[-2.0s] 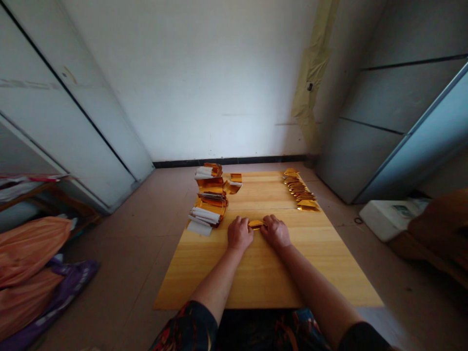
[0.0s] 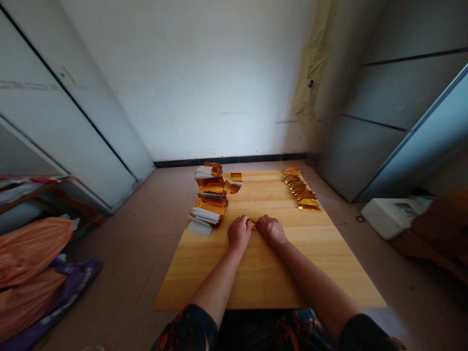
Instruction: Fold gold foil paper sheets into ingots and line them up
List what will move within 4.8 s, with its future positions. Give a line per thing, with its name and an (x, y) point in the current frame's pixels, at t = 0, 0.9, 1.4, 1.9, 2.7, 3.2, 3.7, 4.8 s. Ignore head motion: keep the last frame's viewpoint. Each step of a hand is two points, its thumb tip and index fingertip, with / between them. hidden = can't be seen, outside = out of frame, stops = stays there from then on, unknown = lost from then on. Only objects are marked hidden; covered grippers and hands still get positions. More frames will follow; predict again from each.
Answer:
folded gold foil ingot: (254, 224) (251, 222) (250, 224) (254, 222) (256, 221) (291, 222) (310, 215) (312, 210)
left hand: (248, 222)/(249, 218) (251, 227)/(249, 214) (252, 230)/(254, 218) (253, 223)/(251, 214) (260, 224)/(254, 213) (256, 230)/(255, 218) (254, 232)/(256, 224) (253, 235)/(257, 228)
right hand: (258, 222)/(259, 225) (256, 223)/(256, 224) (255, 222)/(255, 226) (261, 226)/(262, 225) (265, 221)/(265, 225) (302, 221)/(302, 226) (322, 216)/(321, 218) (322, 212)/(323, 211)

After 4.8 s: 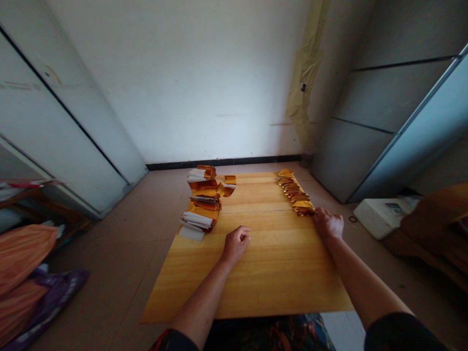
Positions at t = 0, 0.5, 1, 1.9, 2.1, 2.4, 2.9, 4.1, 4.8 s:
gold foil sheet with white back: hidden hidden hidden hidden (200, 222) (205, 196) (242, 226) (250, 257) (248, 250)
left hand: (248, 238)/(251, 231) (239, 232)/(245, 231) (194, 222)/(200, 224) (196, 225)/(197, 231) (196, 222)/(197, 224) (197, 201)/(196, 200) (235, 226)/(234, 221) (240, 243)/(240, 226) (238, 243)/(247, 241)
right hand: (316, 214)/(317, 213) (312, 220)/(311, 220) (263, 228)/(262, 233) (256, 231)/(256, 236) (256, 231)/(256, 235) (257, 232)/(256, 236) (254, 220)/(250, 218) (253, 236)/(249, 225) (250, 274)/(245, 258)

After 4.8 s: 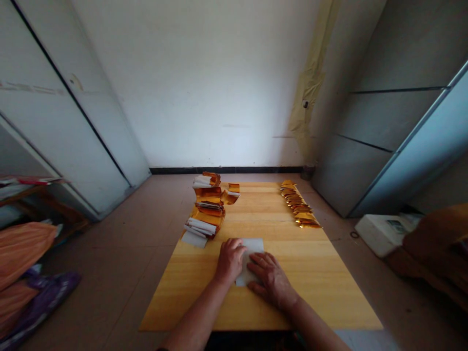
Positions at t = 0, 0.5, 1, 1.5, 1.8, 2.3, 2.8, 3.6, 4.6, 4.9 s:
gold foil sheet with white back: (249, 260) (251, 256) (250, 249) stops
left hand: (239, 252)/(248, 251) (243, 265)/(247, 263) (242, 251)/(244, 237) (241, 245)/(243, 237) (241, 247)/(243, 238) (242, 245)/(242, 235) (241, 243)/(242, 238) (243, 253)/(246, 246) (243, 261)/(246, 247) (245, 261)/(245, 247)
right hand: (250, 286)/(246, 268) (254, 273)/(251, 255) (255, 242)/(252, 240) (257, 241)/(256, 241) (259, 241)/(256, 239) (260, 241)/(256, 240) (260, 241)/(256, 241) (250, 253)/(256, 243) (268, 254)/(260, 241) (262, 262)/(253, 251)

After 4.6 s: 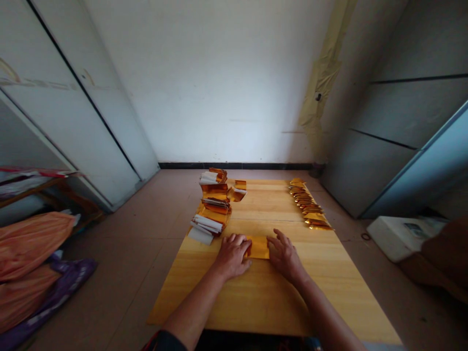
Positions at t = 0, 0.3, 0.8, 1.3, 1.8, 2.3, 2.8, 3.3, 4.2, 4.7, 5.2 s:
left hand: (249, 259)/(253, 245) (252, 259)/(252, 245) (245, 240)/(249, 238) (245, 239)/(247, 232) (246, 239)/(248, 234) (248, 241)/(249, 240) (244, 242)/(249, 241) (242, 246)/(250, 241) (245, 245)/(247, 246) (245, 249)/(251, 242) (246, 247)/(250, 248)
right hand: (275, 253)/(266, 239) (268, 261)/(260, 250) (263, 238)/(263, 243) (263, 236)/(264, 240) (264, 236)/(264, 238) (256, 241)/(260, 239) (265, 244)/(262, 241) (267, 241)/(262, 238) (268, 244)/(263, 248) (270, 246)/(265, 250) (270, 247)/(262, 239)

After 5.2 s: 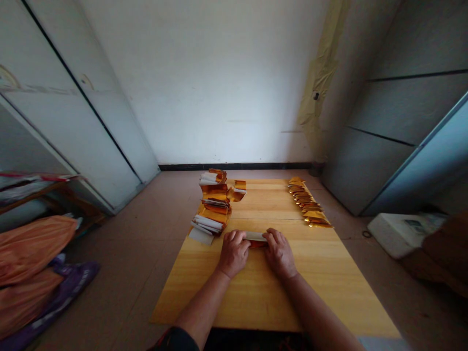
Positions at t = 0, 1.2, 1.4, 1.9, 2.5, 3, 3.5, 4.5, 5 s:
right hand: (270, 245)/(262, 238) (265, 241)/(262, 243) (265, 240)/(263, 240) (265, 239)/(265, 243) (264, 239)/(266, 240) (264, 238)/(265, 239) (261, 237)/(258, 238) (267, 239)/(262, 237) (267, 238)/(262, 233)

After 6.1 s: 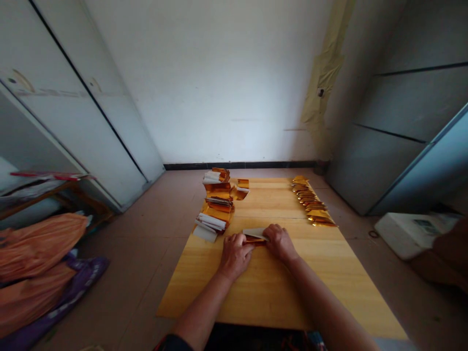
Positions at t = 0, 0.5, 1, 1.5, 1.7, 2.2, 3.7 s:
left hand: (249, 249)/(256, 247) (250, 247)/(254, 245) (253, 251)/(255, 251) (252, 252)/(256, 250) (250, 253)/(255, 252) (247, 265)/(257, 261) (257, 258)/(260, 256)
right hand: (267, 239)/(264, 238) (267, 241)/(263, 239) (271, 246)/(265, 243) (270, 242)/(268, 243) (269, 243)/(267, 245) (271, 249)/(270, 251) (263, 246)/(261, 244)

